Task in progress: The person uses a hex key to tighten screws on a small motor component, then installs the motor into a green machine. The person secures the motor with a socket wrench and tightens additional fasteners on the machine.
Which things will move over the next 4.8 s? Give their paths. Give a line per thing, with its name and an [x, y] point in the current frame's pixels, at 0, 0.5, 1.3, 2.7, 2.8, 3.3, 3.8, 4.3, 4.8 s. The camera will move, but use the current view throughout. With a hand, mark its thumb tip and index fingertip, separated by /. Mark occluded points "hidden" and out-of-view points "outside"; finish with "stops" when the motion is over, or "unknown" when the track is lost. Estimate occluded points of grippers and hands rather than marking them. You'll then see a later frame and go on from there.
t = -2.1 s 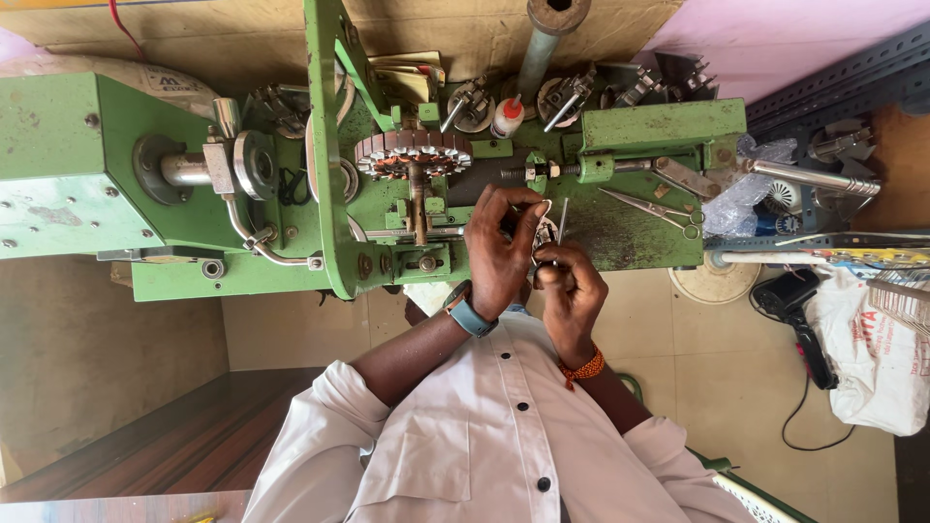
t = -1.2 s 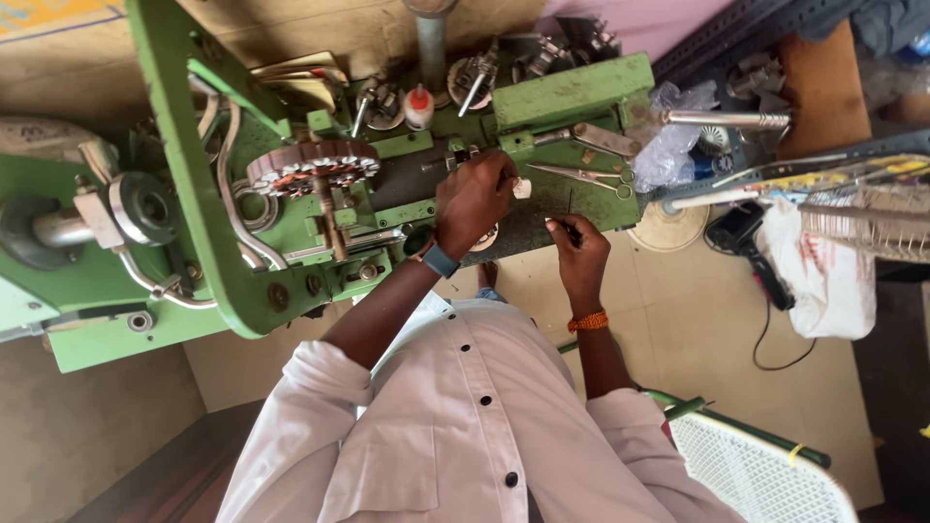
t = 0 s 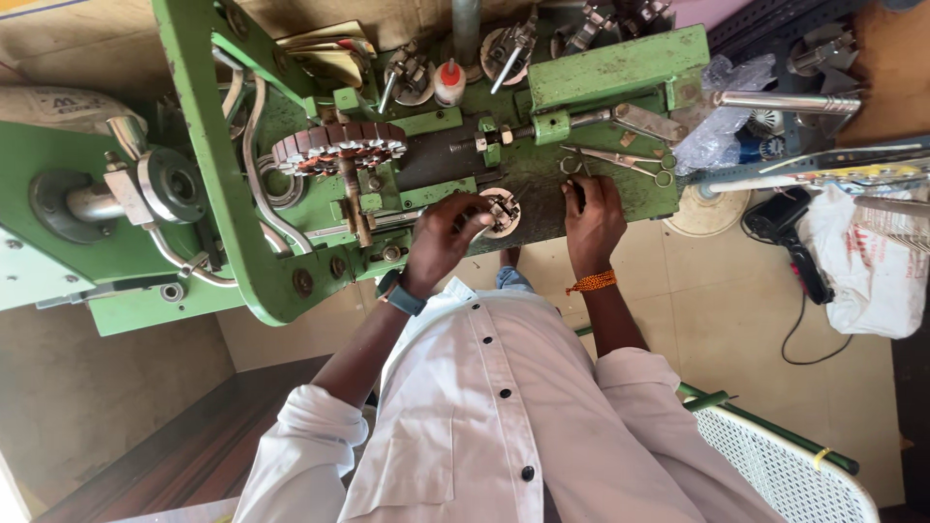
small metal motor component with round base: [498, 212] [498, 212] [498, 212] [479, 216] [479, 215] [479, 224] [488, 220] [497, 214] [505, 214]
L-shaped hex key: [589, 173] [589, 173] [569, 212] hidden hidden [533, 174] stops
left hand: [490, 217]/[485, 202] [408, 221]/[435, 225] [435, 232]/[460, 234] [480, 246]/[483, 196] [478, 250]/[482, 199] [465, 245]/[477, 212] [473, 234]/[461, 225] [489, 219]/[481, 201] [512, 231]/[502, 188]
right hand: [567, 183]/[576, 177] [558, 206]/[569, 188] [553, 244]/[562, 222] [489, 219]/[501, 212] [492, 221]/[500, 215] [499, 222]/[503, 205] [505, 223]/[506, 209] [514, 218]/[518, 206] [525, 209]/[528, 196]

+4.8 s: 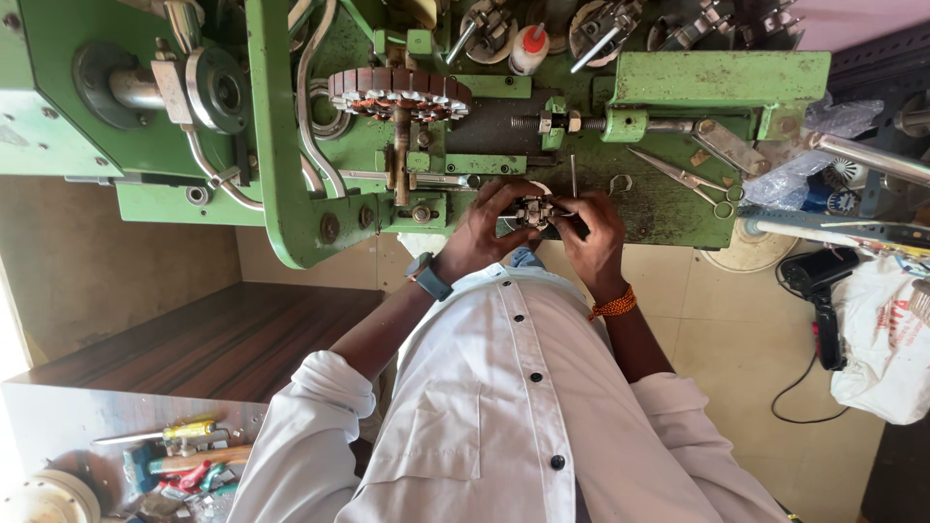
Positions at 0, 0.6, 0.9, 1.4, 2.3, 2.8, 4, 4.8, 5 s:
small metal motor component with round base: [535, 212] [535, 197] [538, 191] [534, 193] [532, 184] [541, 195] [537, 200] [547, 197] [548, 197]
L-shaped hex key: [574, 177] [574, 177] [574, 177] [600, 148] [632, 158] [654, 165] [608, 153] [580, 202] [576, 205]
left hand: [536, 235]/[538, 190] [546, 216]/[541, 180] [547, 212]/[542, 171] [555, 209]/[544, 175] [558, 190]/[551, 154] [558, 211]/[549, 176] [558, 208]/[550, 174] [541, 215]/[545, 183] [541, 217]/[545, 187]
right hand: [556, 215]/[562, 202] [558, 203]/[565, 189] [562, 199]/[567, 185] [587, 185]/[578, 170] [623, 101]/[616, 98] [638, 179]/[643, 163] [570, 181]/[570, 174] [605, 206]/[609, 195] [601, 208]/[604, 197]

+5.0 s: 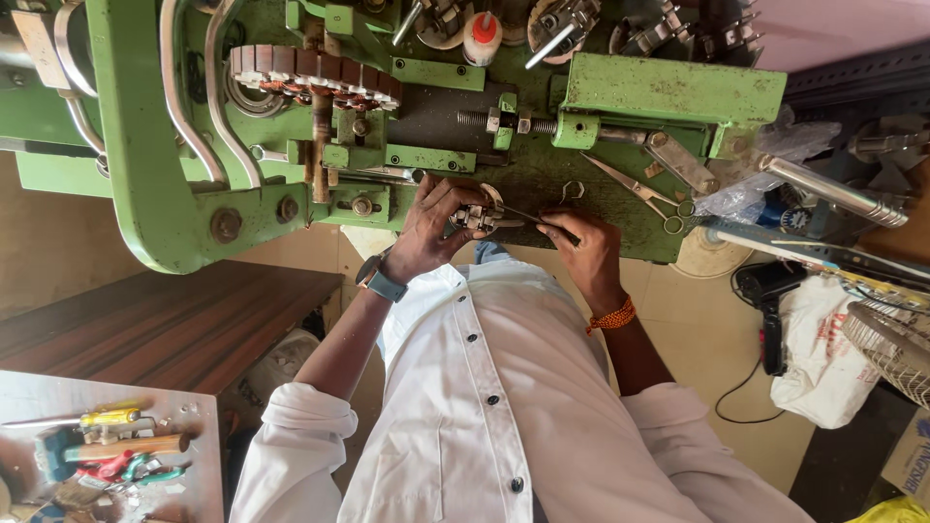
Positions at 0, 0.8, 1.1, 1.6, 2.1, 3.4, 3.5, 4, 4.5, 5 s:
right hand: [543, 227]/[546, 215] [542, 220]/[539, 215] [538, 239]/[537, 221] [532, 250]/[533, 205] [546, 211]/[544, 214] [538, 231]/[535, 216] [537, 229]/[536, 216] [537, 216]/[533, 218] [556, 235]/[554, 227] [539, 242]/[538, 229]

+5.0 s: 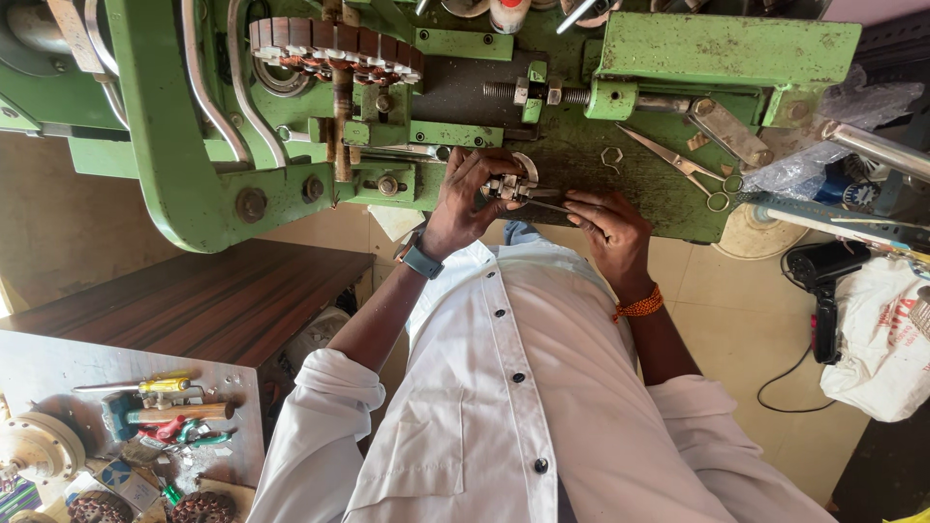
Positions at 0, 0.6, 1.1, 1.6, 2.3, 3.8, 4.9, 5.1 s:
L-shaped hex key: [557, 208] [558, 202] [557, 198] [557, 196] [557, 200] [554, 181] [567, 207] [556, 208]
right hand: [572, 217]/[571, 202] [574, 224]/[575, 199] [586, 189]/[577, 188] [573, 201]/[574, 179] [583, 205]/[579, 212] [568, 189]/[572, 179] [587, 220]/[588, 208] [578, 220]/[577, 206]

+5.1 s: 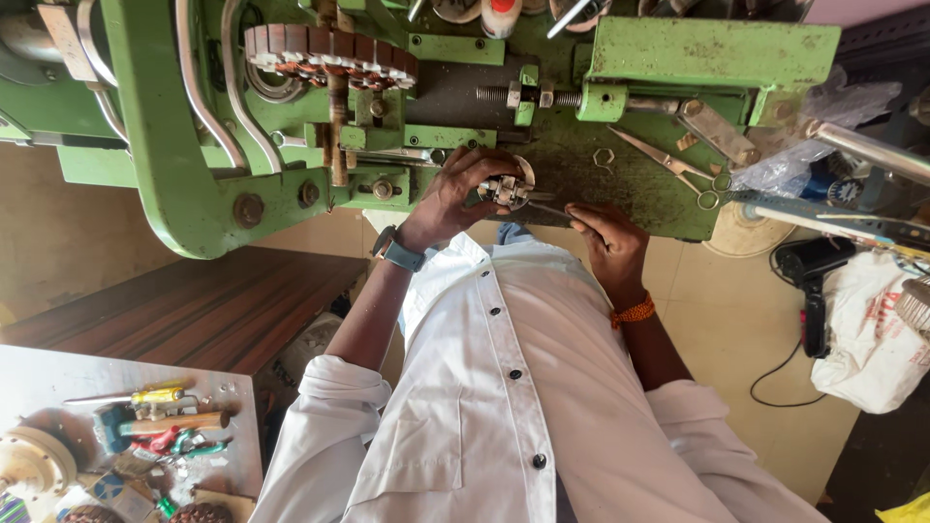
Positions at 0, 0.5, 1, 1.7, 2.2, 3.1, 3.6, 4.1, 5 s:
small metal motor component with round base: [509, 189] [512, 189] [511, 183] [507, 183] [573, 130] outside [409, 14] [473, 211] [491, 205]
L-shaped hex key: [552, 211] [553, 208] [543, 204] [621, 172] hidden hidden hidden hidden [569, 191]
left hand: [498, 212]/[513, 169] [505, 211]/[514, 168] [506, 207]/[511, 165] [513, 199]/[509, 158] [535, 130]/[538, 117] [372, 203]/[390, 186] [399, 187]/[416, 164] [458, 250]/[448, 178] [493, 233]/[512, 179]
right hand: [575, 221]/[574, 208] [571, 214]/[571, 204] [559, 210]/[558, 204] [613, 177]/[622, 165] [523, 188]/[639, 88] [365, 10]/outside [387, 25]/outside [548, 182]/[464, 208] [586, 207]/[582, 192]

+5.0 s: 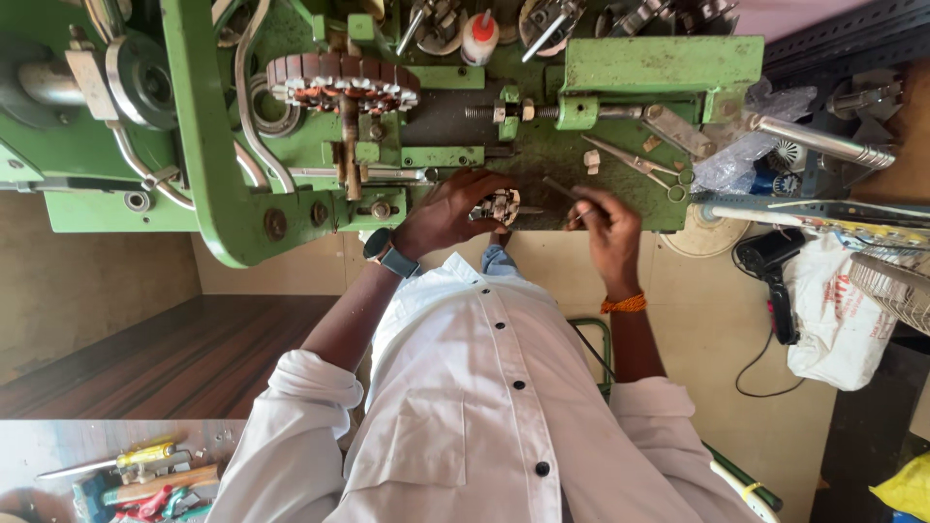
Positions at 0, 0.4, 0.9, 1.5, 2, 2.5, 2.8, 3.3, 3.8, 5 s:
small metal motor component with round base: [498, 205] [510, 202] [518, 202] stops
L-shaped hex key: [564, 190] [544, 197] [545, 198] [549, 194] [553, 195] [584, 222] [541, 214] [538, 218] [543, 220] [554, 215]
left hand: [502, 231]/[516, 179] [516, 231]/[522, 180] [518, 228]/[527, 186] [525, 224]/[528, 183] [526, 222]/[527, 180] [509, 230]/[511, 181] [513, 224]/[516, 185] stops
right hand: [581, 203]/[576, 190] [559, 204]/[554, 196] [564, 203]/[555, 201] [559, 210]/[569, 224] [588, 180]/[569, 210] [578, 222]/[573, 221] [558, 213]/[555, 214] [547, 223]/[547, 230] [564, 216]/[560, 224] [561, 225]/[559, 211]

